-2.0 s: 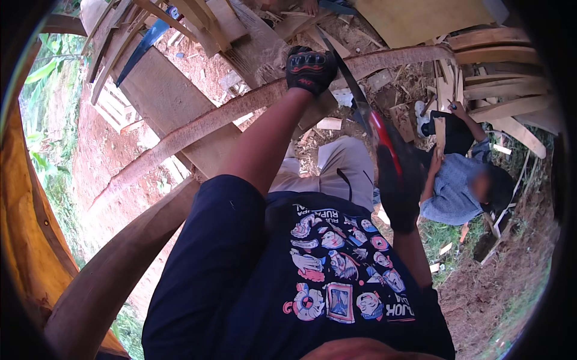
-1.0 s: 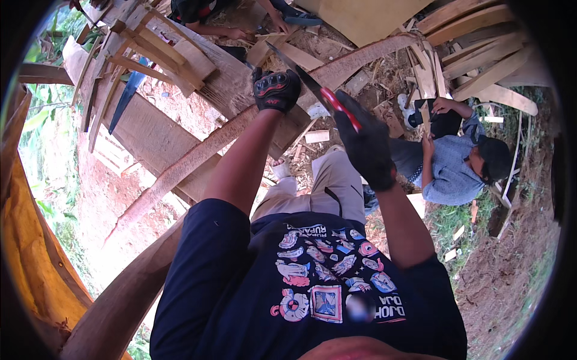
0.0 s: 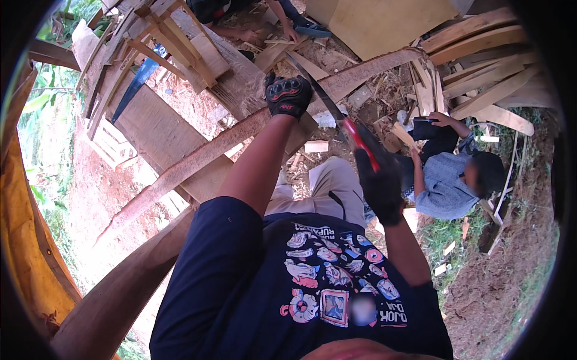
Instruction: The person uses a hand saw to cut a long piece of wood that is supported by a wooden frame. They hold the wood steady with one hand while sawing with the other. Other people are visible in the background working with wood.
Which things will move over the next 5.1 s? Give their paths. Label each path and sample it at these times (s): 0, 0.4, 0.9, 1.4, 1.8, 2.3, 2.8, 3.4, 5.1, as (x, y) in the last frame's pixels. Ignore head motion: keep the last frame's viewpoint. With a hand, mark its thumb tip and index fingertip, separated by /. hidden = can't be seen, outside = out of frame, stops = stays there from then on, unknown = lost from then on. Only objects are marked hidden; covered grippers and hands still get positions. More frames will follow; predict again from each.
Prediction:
hand saw with red handle: (337, 115) (311, 70) (317, 82) (341, 110) (350, 108) (305, 75) (317, 77) (346, 114) (353, 125)
long bark-edged wooden plank: (230, 138) (228, 138) (227, 141) (223, 144) (226, 143) (226, 145) (229, 146) (229, 156) (236, 150)
left hand: (302, 82)/(297, 93) (309, 85)/(306, 90) (305, 83)/(302, 90) (298, 81)/(295, 87) (298, 78)/(295, 86) (302, 81)/(301, 88) (301, 75)/(300, 83) (307, 86)/(303, 92) (314, 89)/(310, 99)
right hand: (357, 154)/(357, 133) (328, 87)/(331, 74) (344, 108)/(343, 93) (372, 136)/(368, 120) (385, 137)/(383, 116) (331, 85)/(329, 80) (336, 73)/(334, 62) (362, 153)/(363, 133) (376, 167)/(377, 146)

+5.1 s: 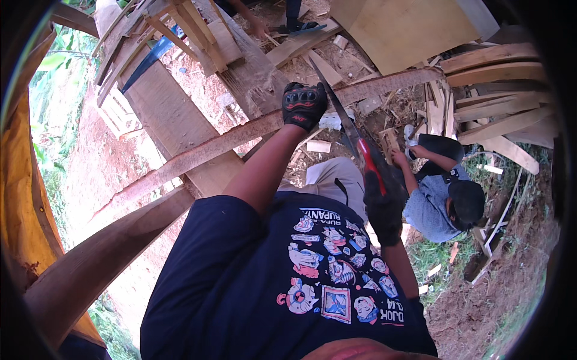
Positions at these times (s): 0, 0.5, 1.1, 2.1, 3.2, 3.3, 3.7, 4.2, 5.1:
hand saw with red handle: (352, 130) (327, 88) (360, 153) (333, 98) (359, 132) (366, 147) (315, 70) (361, 141) (361, 149)
right hand: (367, 174)/(372, 154) (344, 111)/(347, 97) (389, 210)/(392, 188) (367, 134)/(367, 116) (384, 174)/(384, 155) (394, 195)/(394, 174) (336, 90)/(336, 78) (383, 188)/(387, 166) (385, 193)/(386, 172)

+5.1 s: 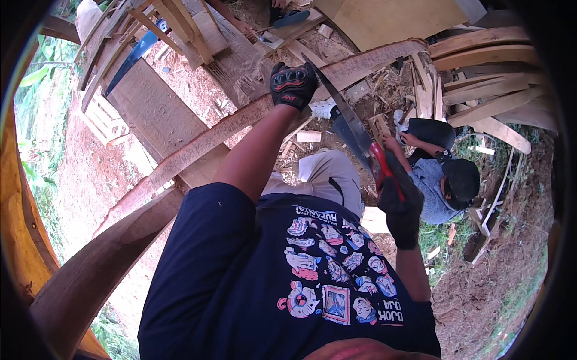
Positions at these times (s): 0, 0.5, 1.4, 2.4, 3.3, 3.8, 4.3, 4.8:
hand saw with red handle: (359, 130) (313, 63) (324, 79) (354, 137) (363, 140) (320, 73) (340, 111) (351, 141)
long bark-edged wooden plank: (225, 128) (227, 129) (227, 132) (222, 131) (224, 131) (224, 130) (223, 130) (212, 135)
left hand: (308, 71)/(304, 80) (316, 75)/(312, 82) (312, 68)/(308, 79) (311, 75)/(307, 86) (314, 76)/(309, 87) (314, 77)/(311, 85) (313, 82)/(310, 83) (306, 80)/(300, 81)
right hand: (387, 174)/(386, 153) (327, 82)/(329, 69) (348, 107)/(348, 89) (381, 169)/(381, 148) (394, 183)/(393, 160) (345, 108)/(345, 92) (365, 155)/(366, 135) (365, 191)/(370, 171)

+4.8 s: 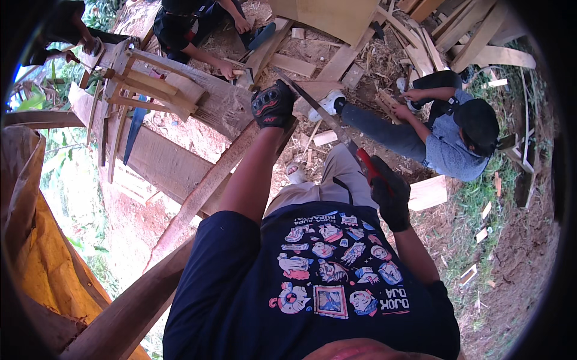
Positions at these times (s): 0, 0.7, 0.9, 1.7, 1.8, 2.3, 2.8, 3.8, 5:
hand saw with red handle: (339, 131) (330, 120) (331, 121) (306, 91) (326, 113) (331, 112) (328, 114) (310, 93) (389, 56)
long bark-edged wooden plank: (221, 169) (217, 168) (217, 173) (219, 171) (214, 173) (216, 176) (220, 169) (213, 174) (246, 160)
left hand: (284, 90)/(280, 93) (283, 89)/(277, 92) (282, 90)/(277, 93) (282, 92)/(276, 93) (278, 90)/(272, 92) (278, 88)/(274, 95) (276, 79)/(272, 79) (229, 186)/(217, 179) (239, 186)/(209, 177)
right hand: (371, 175)/(369, 154) (354, 156)/(354, 137) (353, 154)/(352, 133) (336, 119)/(331, 102) (352, 141)/(347, 123) (346, 131)/(345, 114) (327, 120)/(327, 108) (315, 78)/(303, 69) (390, 43)/(388, 35)

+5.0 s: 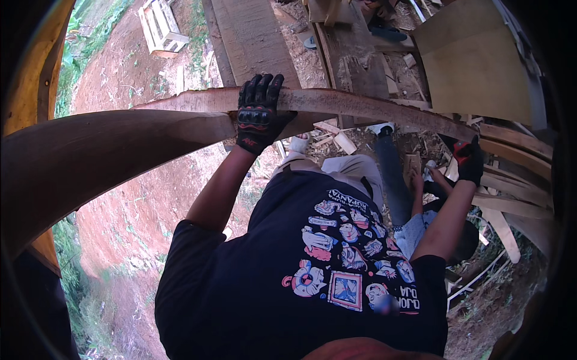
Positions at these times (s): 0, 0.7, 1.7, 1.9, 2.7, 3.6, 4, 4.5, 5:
hand saw with red handle: (458, 149) (433, 177) (399, 203) (398, 201) (398, 191) (425, 218) (460, 167) (414, 105) (402, 104)
long bark-edged wooden plank: (311, 100) (327, 81) (356, 103) (358, 102) (375, 98) (361, 91) (366, 89) (370, 88) (361, 87)
left hand: (297, 114)/(285, 82) (388, 103)/(379, 73) (446, 142)/(446, 121) (432, 153)/(439, 119) (345, 110)/(343, 80) (368, 108)/(368, 80) (380, 86)/(367, 74) (378, 77)/(370, 67) (378, 76)/(369, 66)
right hand: (469, 145)/(472, 140) (455, 186)/(450, 185) (404, 215)/(407, 211) (401, 213)/(404, 208) (397, 205)/(398, 200) (419, 257)/(429, 246) (453, 244)/(460, 226) (404, 138)/(417, 128) (389, 138)/(402, 128)

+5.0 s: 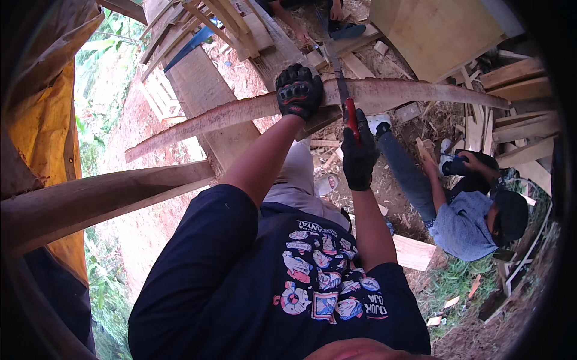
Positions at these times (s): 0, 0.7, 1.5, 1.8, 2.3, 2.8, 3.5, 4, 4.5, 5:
hand saw with red handle: (343, 92) (349, 129) (345, 110) (341, 79) (349, 140) (342, 105) (342, 91) (339, 59) (353, 123) (347, 109)
left hand: (318, 77)/(307, 73) (312, 77)/(302, 69) (312, 77)/(303, 69) (312, 76)/(303, 69) (332, 109)/(323, 78) stops
right hand: (347, 132)/(355, 115) (352, 182)/(364, 162) (347, 159)/(358, 139) (341, 131)/(353, 111) (348, 183)/(362, 161) (344, 155)/(357, 135) (344, 150)/(358, 131) (342, 101)/(347, 84) (355, 181)/(363, 163) (352, 167)/(354, 150)

